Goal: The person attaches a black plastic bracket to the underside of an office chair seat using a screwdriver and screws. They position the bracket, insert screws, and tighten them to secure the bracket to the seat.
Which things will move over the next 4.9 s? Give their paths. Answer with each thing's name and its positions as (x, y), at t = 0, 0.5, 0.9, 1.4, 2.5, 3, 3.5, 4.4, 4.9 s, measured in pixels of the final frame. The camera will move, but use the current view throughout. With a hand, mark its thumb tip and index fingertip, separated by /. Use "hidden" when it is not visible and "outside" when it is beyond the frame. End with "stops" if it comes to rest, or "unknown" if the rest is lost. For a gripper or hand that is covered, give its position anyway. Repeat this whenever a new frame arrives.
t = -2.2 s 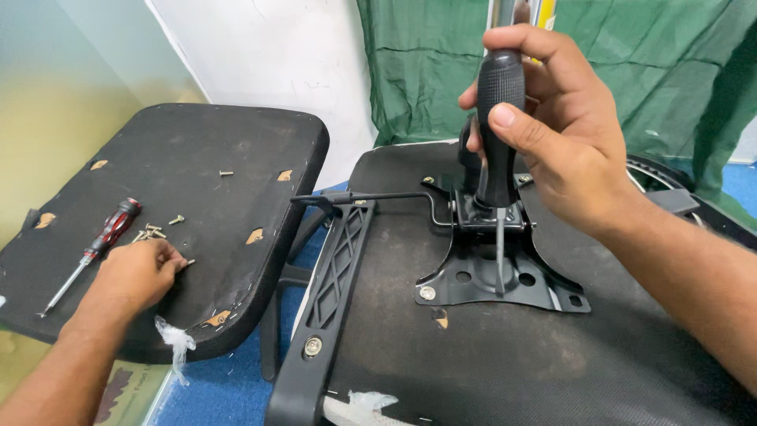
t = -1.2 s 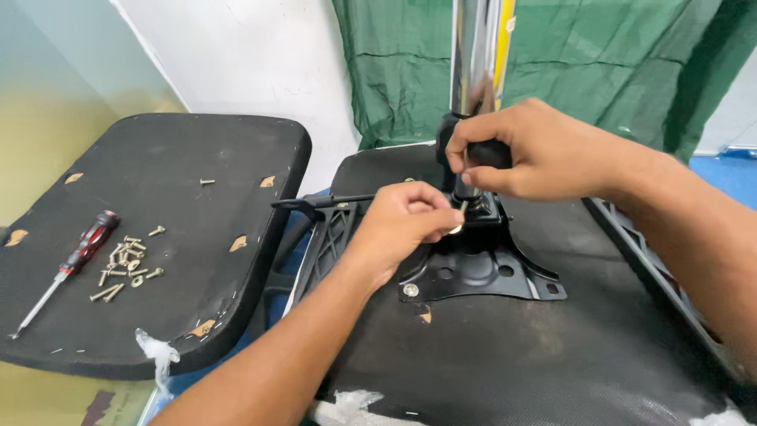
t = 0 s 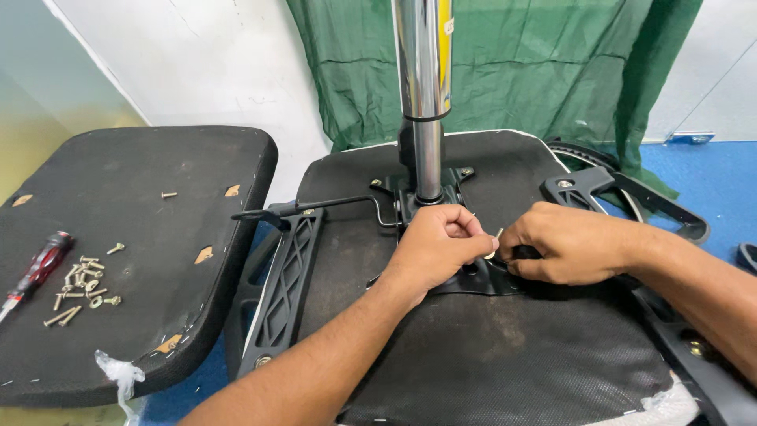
black-handled screwdriver: (525, 252) (528, 254) (542, 234) (559, 231) (553, 234) (557, 237) (546, 245) (549, 256) (552, 253)
silver screw: (496, 239) (495, 229) (500, 226) (517, 221) (521, 244) (519, 264) (517, 266) (517, 275) (519, 274)
metal washer: (490, 253) (490, 244) (494, 240) (489, 235) (511, 254) (519, 275) (515, 274) (517, 281) hidden
left hand: (493, 244)/(483, 242) (493, 232)/(481, 229) (494, 227)/(480, 223) (486, 220)/(469, 216) (508, 246)/(498, 233) (516, 281)/(502, 257) (509, 276)/(499, 255) (516, 292)/(510, 259) (522, 293)/(503, 270)
right hand: (515, 273)/(509, 265) (515, 276)/(513, 264) (504, 256)/(498, 215) (515, 245)/(507, 221) (517, 256)/(525, 232) (532, 261)/(524, 246) (530, 265)/(520, 252) (535, 280)/(529, 266) (538, 280)/(526, 264)

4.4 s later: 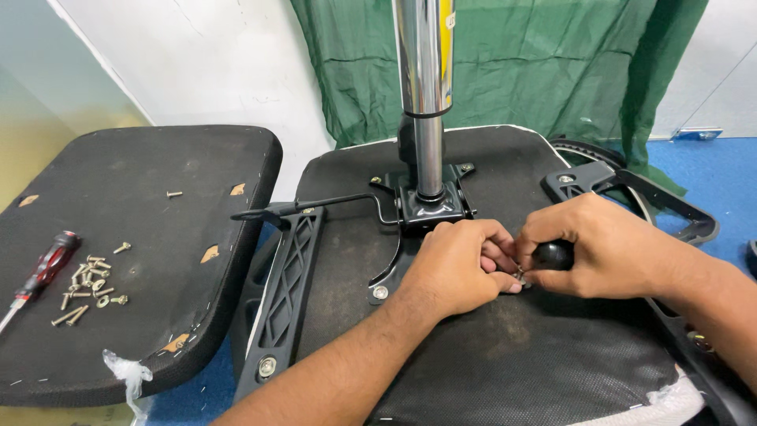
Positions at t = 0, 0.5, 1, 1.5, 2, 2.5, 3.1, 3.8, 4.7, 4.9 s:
black-handled screwdriver: (552, 254) (555, 252) (620, 190) (681, 133) (621, 150) (603, 157) (559, 136) (559, 135) (562, 144) (565, 150)
left hand: (519, 291)/(512, 257) (525, 291)/(505, 268) (539, 289)/(518, 269) (529, 277)/(516, 268) (529, 281)/(517, 271) (529, 280)/(516, 270) (528, 277)/(515, 267) (530, 277)/(516, 267) (522, 283)/(506, 271) (522, 286)/(509, 273)
right hand: (537, 278)/(532, 265) (541, 279)/(529, 263) (567, 212)/(545, 185) (689, 30)/(673, 47) (671, 42)/(664, 93) (638, 47)/(643, 91) (615, 20)/(571, 62) (575, 84)/(565, 30) (611, 67)/(588, 35) (631, 83)/(583, 33)

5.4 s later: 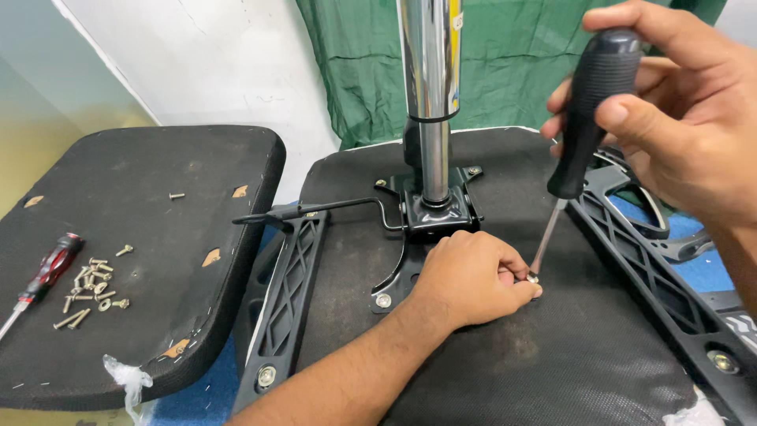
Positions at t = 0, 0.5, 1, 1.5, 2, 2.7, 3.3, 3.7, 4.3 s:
black-handled screwdriver: (576, 148) (604, 155) (585, 150) (592, 148) (587, 150) (586, 157) (602, 149) (594, 148) (603, 150)
left hand: (536, 294)/(521, 280) (534, 293)/(520, 281) (536, 295)/(521, 284) (538, 293)/(529, 283) (533, 289)/(533, 282) (552, 296)/(538, 277) (545, 285)/(536, 271) (544, 283)/(536, 275) (545, 286)/(533, 282)
right hand: (601, 108)/(597, 18) (611, 125)/(652, 20) (617, 109)/(612, 7) (611, 119)/(619, 15) (593, 127)/(609, 25) (583, 131)/(612, 32) (599, 113)/(648, 22) (637, 92)/(609, 35) (616, 95)/(622, 46)

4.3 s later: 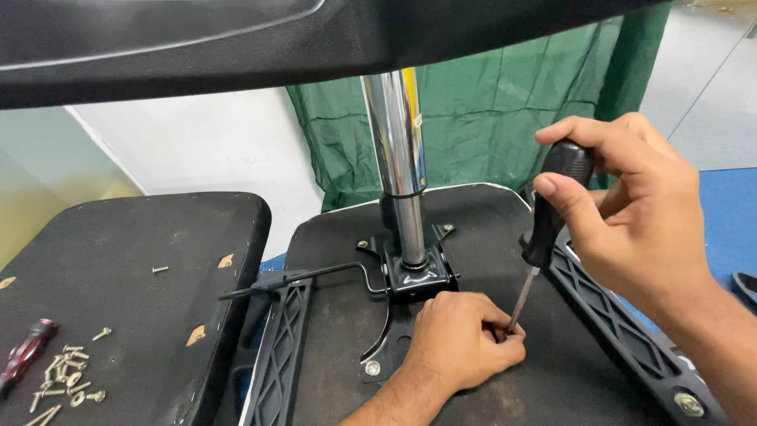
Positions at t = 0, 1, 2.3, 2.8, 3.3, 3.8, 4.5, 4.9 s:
black-handled screwdriver: (546, 225) (545, 211) (559, 221) (551, 221) (549, 200) (565, 303) (609, 248) (576, 278)
left hand: (518, 340)/(507, 335) (534, 332)/(512, 329) (526, 331)/(520, 322) (526, 332)/(514, 324) (522, 354)/(509, 327) (515, 355)/(504, 324) (516, 370)/(493, 310) (515, 369)/(494, 315)
right hand: (551, 180)/(550, 141) (569, 178)/(538, 126) (562, 178)/(564, 140) (587, 187)/(561, 134) (568, 181)/(514, 181) (570, 332)/(550, 289) (593, 302)/(566, 247) (601, 305)/(580, 261)

